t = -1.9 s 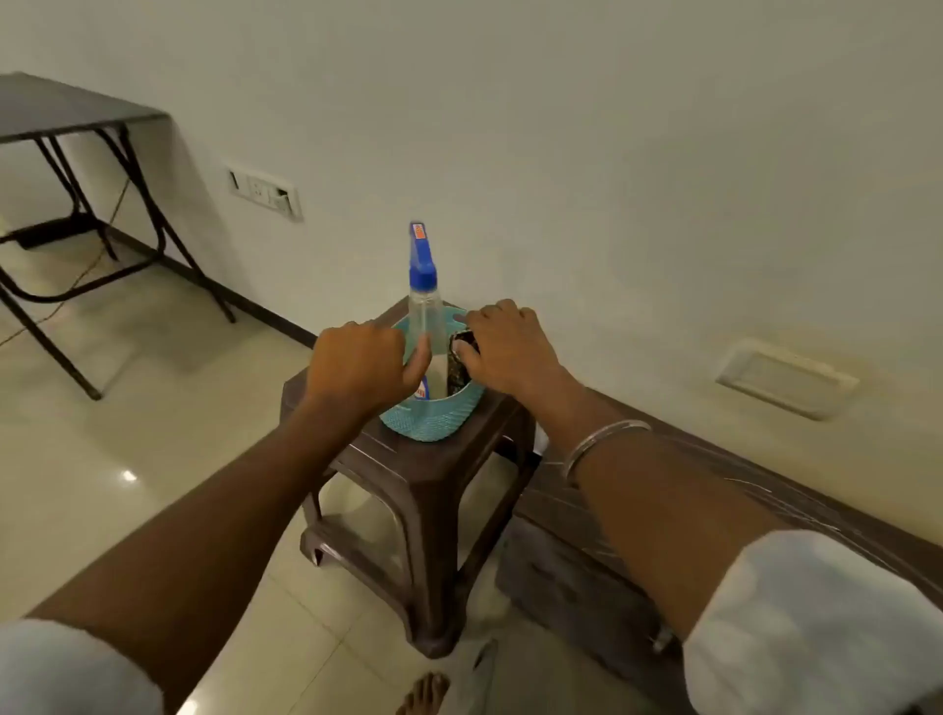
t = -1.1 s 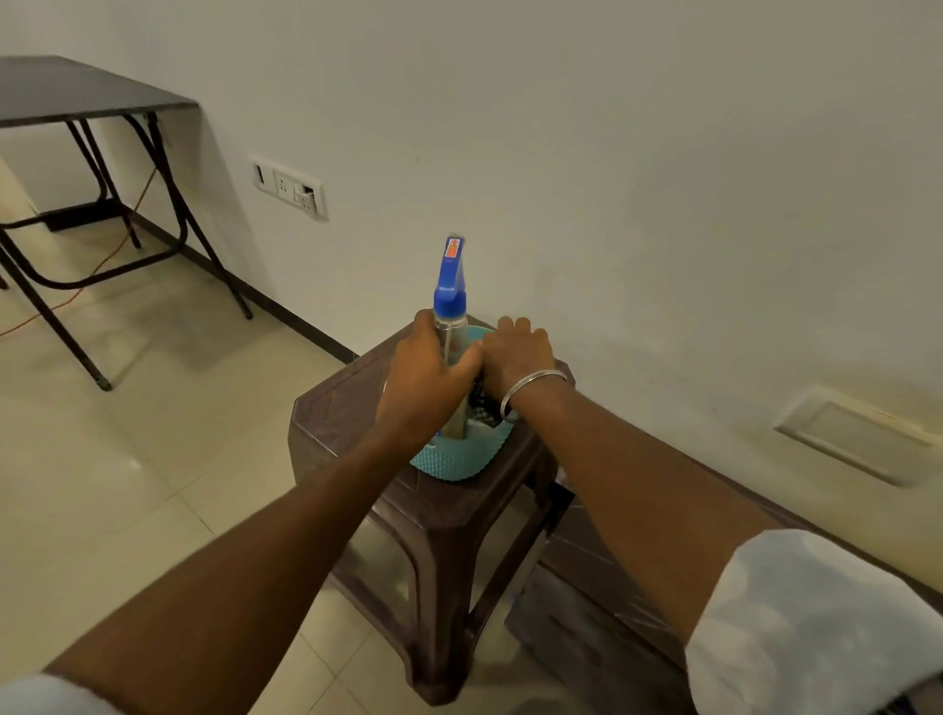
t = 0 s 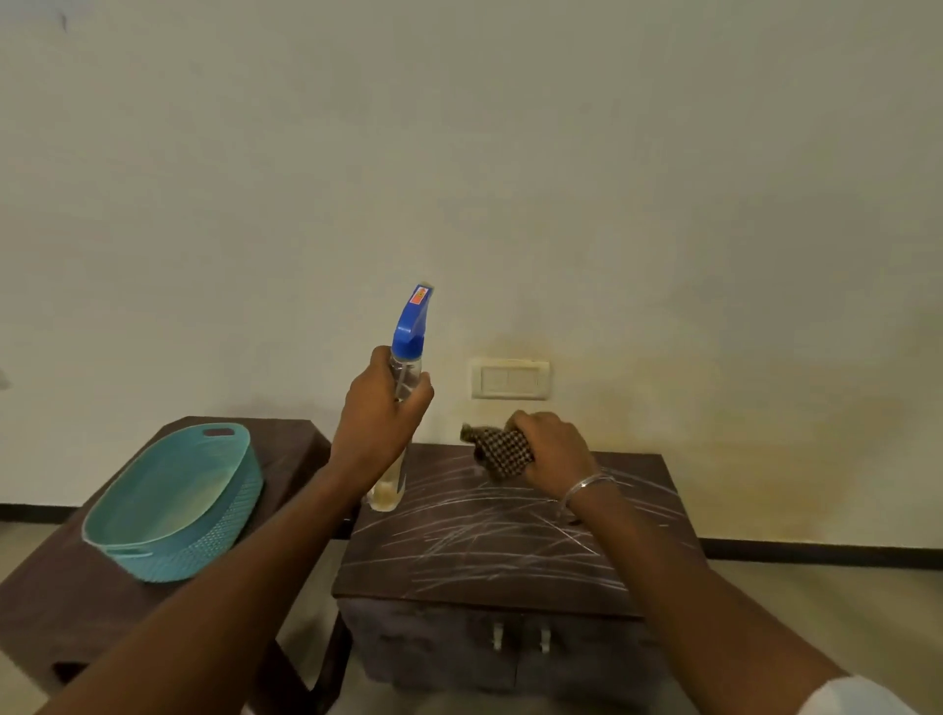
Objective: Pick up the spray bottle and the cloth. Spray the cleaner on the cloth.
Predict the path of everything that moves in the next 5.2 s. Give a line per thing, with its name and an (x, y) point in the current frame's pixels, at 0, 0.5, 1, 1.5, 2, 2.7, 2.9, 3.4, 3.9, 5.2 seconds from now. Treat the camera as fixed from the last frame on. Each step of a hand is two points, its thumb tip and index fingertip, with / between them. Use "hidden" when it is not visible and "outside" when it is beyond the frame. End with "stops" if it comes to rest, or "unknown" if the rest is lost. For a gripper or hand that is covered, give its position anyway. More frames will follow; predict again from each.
clear spray bottle with blue trigger head: (401, 395) (411, 426) (401, 429) (389, 454) (402, 464) (393, 493) (402, 494) (390, 497) (394, 490) (285, 450)
black and beige checkered cloth: (501, 450) (517, 451) (515, 452) (498, 446) (499, 469) (515, 446) (517, 448) (521, 452) (500, 457) (404, 436)
left hand: (426, 375)/(413, 366) (439, 400)/(423, 389) (427, 404)/(412, 391) (424, 439)/(421, 379) (432, 458)/(444, 416) (458, 492)/(438, 458) (461, 497)/(437, 466) (454, 484)/(440, 445) (450, 472)/(420, 450) (331, 396)/(311, 397)
right hand: (513, 461)/(508, 435) (549, 445)/(539, 417) (521, 447)/(507, 414) (558, 415)/(509, 417) (502, 449)/(501, 442) (527, 431)/(519, 431) (529, 432)/(519, 430) (534, 434)/(522, 431) (514, 438)/(503, 436) (431, 410)/(423, 407)

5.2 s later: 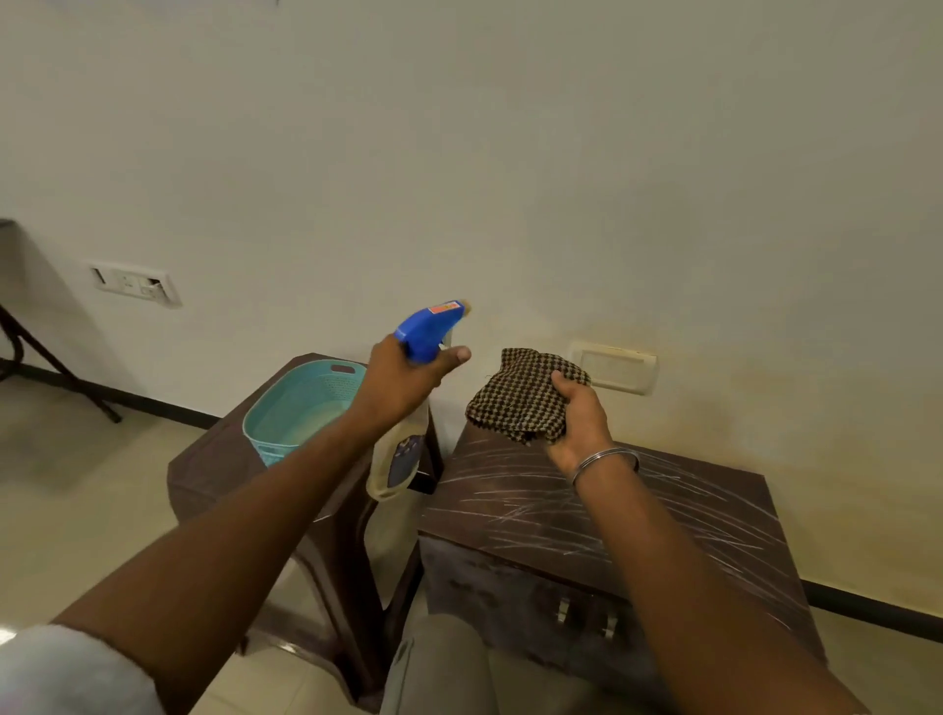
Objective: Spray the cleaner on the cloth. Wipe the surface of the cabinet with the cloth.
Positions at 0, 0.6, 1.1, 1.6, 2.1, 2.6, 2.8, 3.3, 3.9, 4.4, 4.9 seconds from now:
clear spray bottle with blue trigger head: (411, 391) (281, 337) (292, 377) (292, 415) stops
black and beige checkered cloth: (526, 395) (386, 358) (386, 390) (493, 447) (466, 487) (459, 499) (466, 484) (475, 493) (486, 498) (502, 474) (500, 452)
left hand: (466, 348)/(447, 346) (292, 268)/(280, 278) (303, 325)/(296, 345) (378, 458)/(387, 456) (423, 490)/(432, 496) (432, 487)/(441, 480) (441, 492)/(436, 465) (450, 505)/(445, 474) (451, 503)/(445, 467) (454, 490)/(446, 459) (458, 470)/(452, 444)
right hand: (544, 379)/(534, 376) (385, 354)/(386, 344) (385, 381)/(385, 376) (490, 437)/(489, 432) (467, 502)/(460, 483) (453, 525)/(444, 501) (457, 511)/(455, 481) (461, 525)/(463, 489) (471, 528)/(476, 491) (481, 497)/(493, 466) (480, 476)/(490, 446)

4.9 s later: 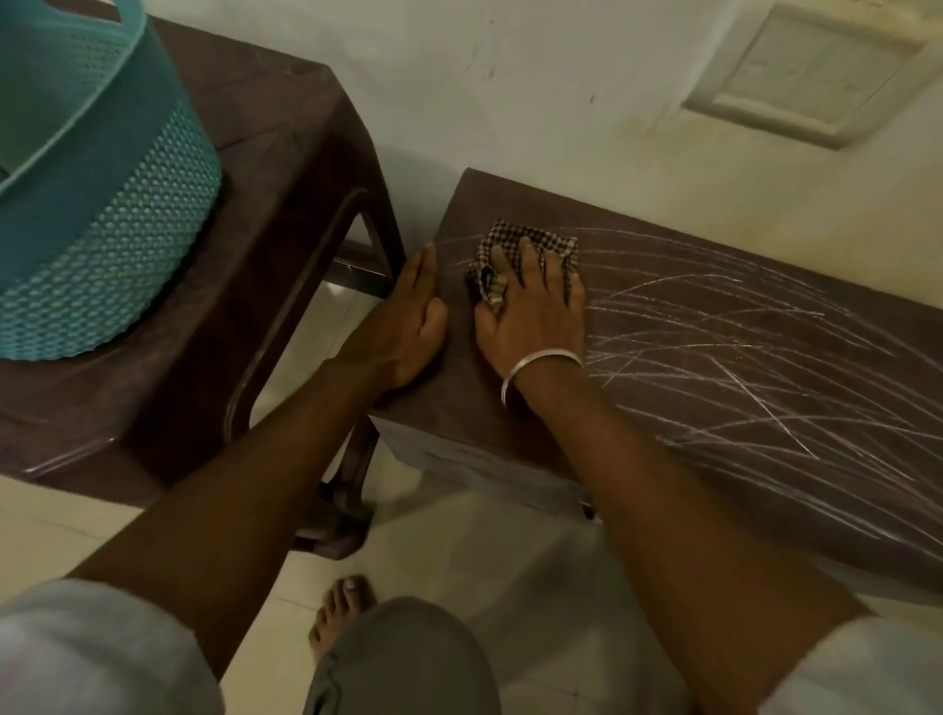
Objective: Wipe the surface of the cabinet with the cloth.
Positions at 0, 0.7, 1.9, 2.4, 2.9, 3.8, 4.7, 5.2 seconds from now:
black and beige checkered cloth: (522, 262) (517, 273) (450, 243) (441, 245) (460, 191) (433, 352) (586, 437) (616, 424)
left hand: (440, 295)/(427, 242) (459, 246)/(450, 195) (471, 406)/(470, 366) (468, 405)/(460, 367) (463, 409)/(457, 368) (396, 360)/(386, 307) (503, 407)/(493, 363) (536, 410)/(526, 372)
right hand: (481, 305)/(501, 249) (495, 317)/(497, 259) (461, 283)/(430, 242) (471, 284)/(422, 248) (487, 231)/(445, 189) (414, 398)/(407, 363) (563, 484)/(568, 443) (617, 472)/(589, 432)

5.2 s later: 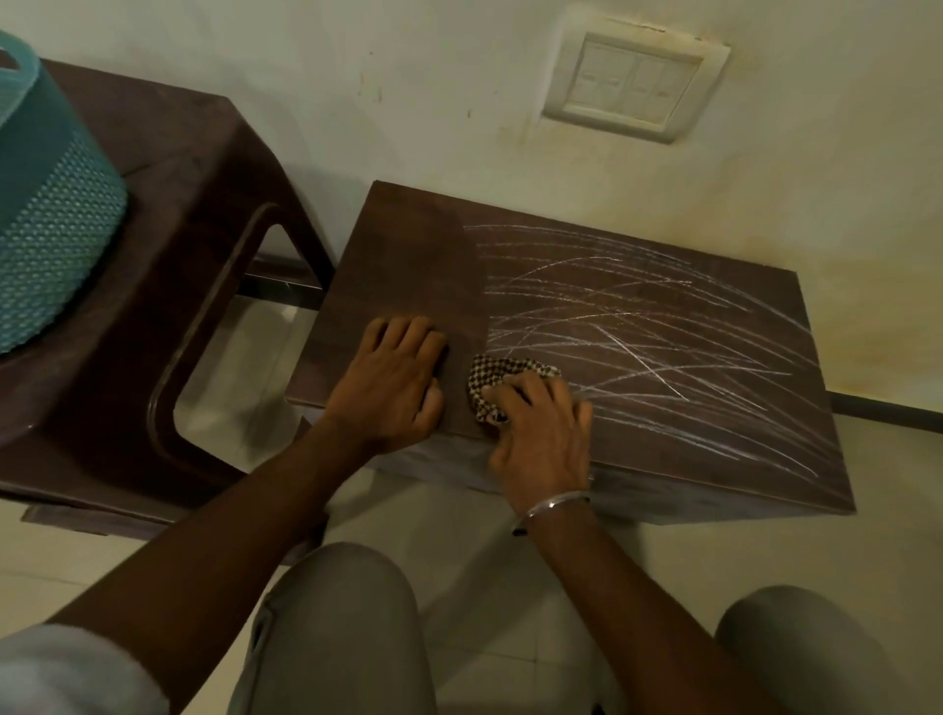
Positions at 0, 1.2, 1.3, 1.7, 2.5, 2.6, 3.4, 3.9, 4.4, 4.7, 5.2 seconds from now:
black and beige checkered cloth: (510, 388) (477, 346) (476, 317) (479, 307) (483, 268) (481, 241) (459, 211) (457, 226) (473, 213) (479, 235) (497, 228)
left hand: (440, 383)/(433, 353) (439, 367)/(438, 312) (439, 370)/(438, 312) (442, 378)/(429, 340) stops
right hand: (514, 430)/(489, 398) (477, 376)/(462, 348) (484, 345)/(464, 321) (486, 341)/(469, 313) (483, 291)/(475, 271) (476, 266)/(473, 249) (462, 240)/(452, 210) (463, 251)/(452, 223) (467, 238)/(470, 219) (478, 259)/(477, 244) (495, 254)/(494, 236)

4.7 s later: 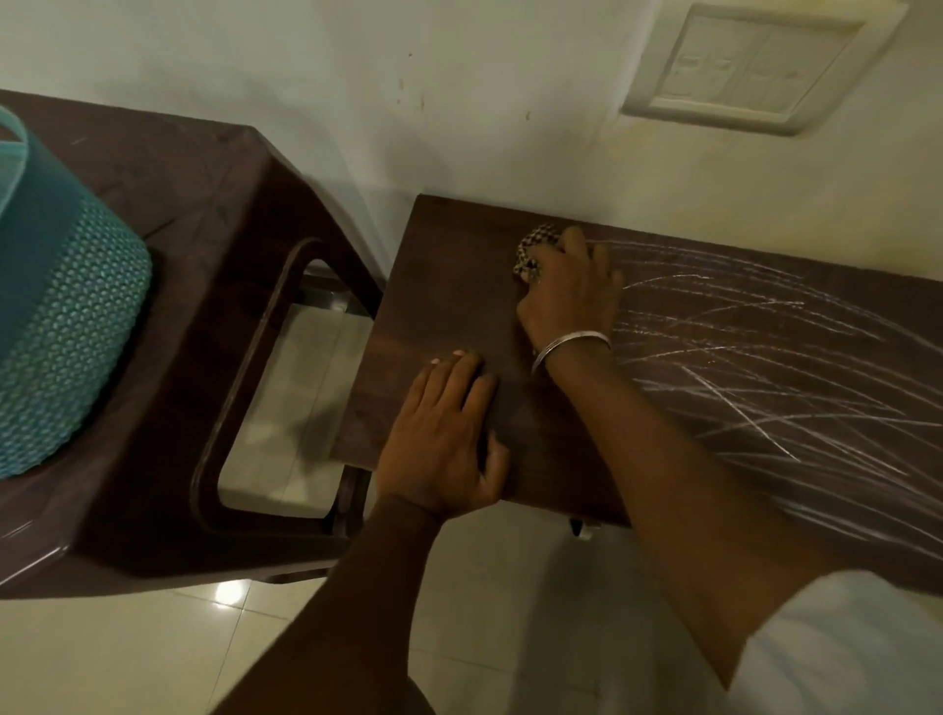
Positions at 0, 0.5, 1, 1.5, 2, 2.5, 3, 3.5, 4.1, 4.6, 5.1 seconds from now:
black and beige checkered cloth: (541, 255) (562, 246) (584, 235) (591, 227) (587, 248) (582, 297) (573, 339) (567, 392) (567, 409) (573, 434) (636, 436)
left hand: (502, 435)/(486, 385) (500, 436)/(487, 385) (498, 438)/(485, 387) (498, 435)/(485, 384) (497, 440)/(484, 389) (498, 444)/(485, 391) (499, 442)/(480, 412) (496, 445)/(480, 412) (495, 444)/(481, 411) (502, 448)/(483, 413) (590, 455)/(568, 435)
right hand: (540, 284)/(538, 265) (560, 276)/(558, 254) (582, 265)/(580, 238) (587, 260)/(589, 232) (580, 286)/(579, 257) (581, 326)/(576, 301) (572, 371)/(565, 342) (567, 434)/(558, 404) (570, 452)/(557, 419) (576, 474)/(567, 440) (635, 478)/(622, 440)

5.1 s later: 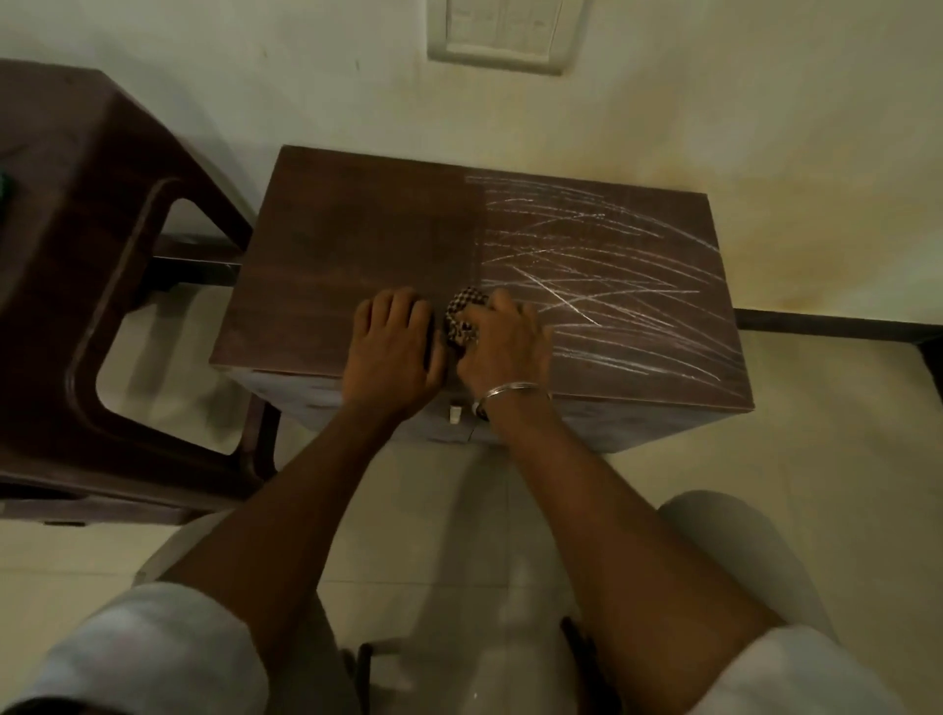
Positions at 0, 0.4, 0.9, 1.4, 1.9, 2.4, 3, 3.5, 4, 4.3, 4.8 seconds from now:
black and beige checkered cloth: (470, 317) (486, 318) (488, 309) (466, 290) (461, 282) (469, 263) (471, 250) (463, 211) (470, 184) (476, 209) (486, 215)
right hand: (473, 350)/(462, 323) (493, 354)/(478, 326) (492, 346)/(480, 317) (473, 314)/(458, 292) (458, 300)/(453, 277) (462, 280)/(461, 261) (466, 272)/(464, 249) (468, 235)/(460, 208) (471, 205)/(470, 176) (473, 233)/(473, 206) (487, 236)/(484, 210)

